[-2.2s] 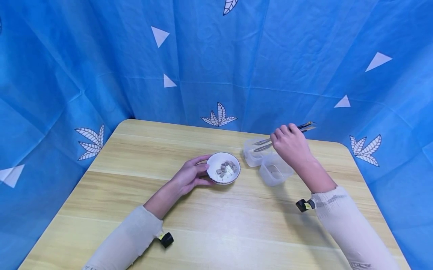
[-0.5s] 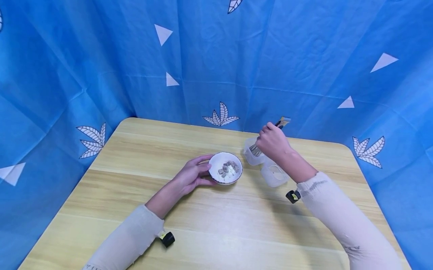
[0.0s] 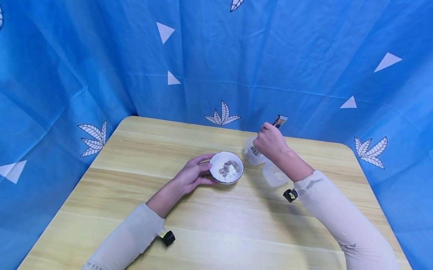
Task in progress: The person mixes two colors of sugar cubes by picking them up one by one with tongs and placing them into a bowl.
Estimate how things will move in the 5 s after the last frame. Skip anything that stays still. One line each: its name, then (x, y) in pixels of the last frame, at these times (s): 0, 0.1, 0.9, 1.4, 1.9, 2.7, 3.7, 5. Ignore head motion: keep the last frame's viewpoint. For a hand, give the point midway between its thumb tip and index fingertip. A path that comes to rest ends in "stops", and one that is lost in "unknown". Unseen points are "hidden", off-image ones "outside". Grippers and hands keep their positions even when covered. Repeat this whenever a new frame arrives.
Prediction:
metal tongs: (269, 136) (268, 136) (273, 138) (279, 140) (287, 143) (291, 147) (272, 159) (294, 143)
brown sugar cube: hidden hidden hidden (255, 151) (256, 150) (251, 147) (234, 166) hidden
right hand: (265, 142) (264, 143) (267, 144) (273, 142) (279, 142) (279, 143) (260, 159) (281, 143)

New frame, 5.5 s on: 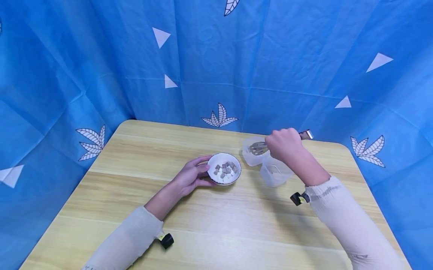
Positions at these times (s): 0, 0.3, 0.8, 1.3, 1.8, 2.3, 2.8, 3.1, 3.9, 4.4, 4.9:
metal tongs: (281, 142) (274, 139) (271, 139) (269, 136) (266, 134) (269, 136) (273, 137) (277, 139) (287, 143) (287, 146) (277, 155)
brown sugar cube: hidden hidden hidden hidden hidden hidden hidden (253, 148) (252, 145) (249, 144) (239, 153)
right hand: (274, 146) (267, 143) (261, 143) (260, 141) (257, 138) (260, 139) (266, 137) (272, 140) (276, 143) (274, 144) (263, 153)

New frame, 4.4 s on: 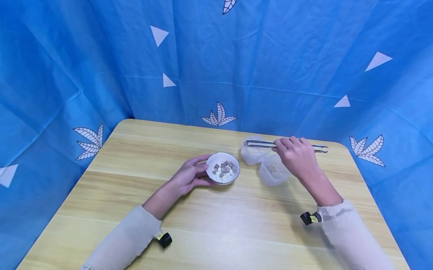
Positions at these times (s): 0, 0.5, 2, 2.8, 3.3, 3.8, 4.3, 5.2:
metal tongs: (286, 146) (276, 155) (263, 162) (278, 162) (303, 167) (309, 172) (314, 180) (316, 185)
brown sugar cube: (248, 143) (238, 153) (226, 165) hidden hidden hidden hidden hidden
right hand: (273, 144) (262, 153) (251, 158) (266, 160) (293, 161) (304, 168) (309, 174) (310, 184)

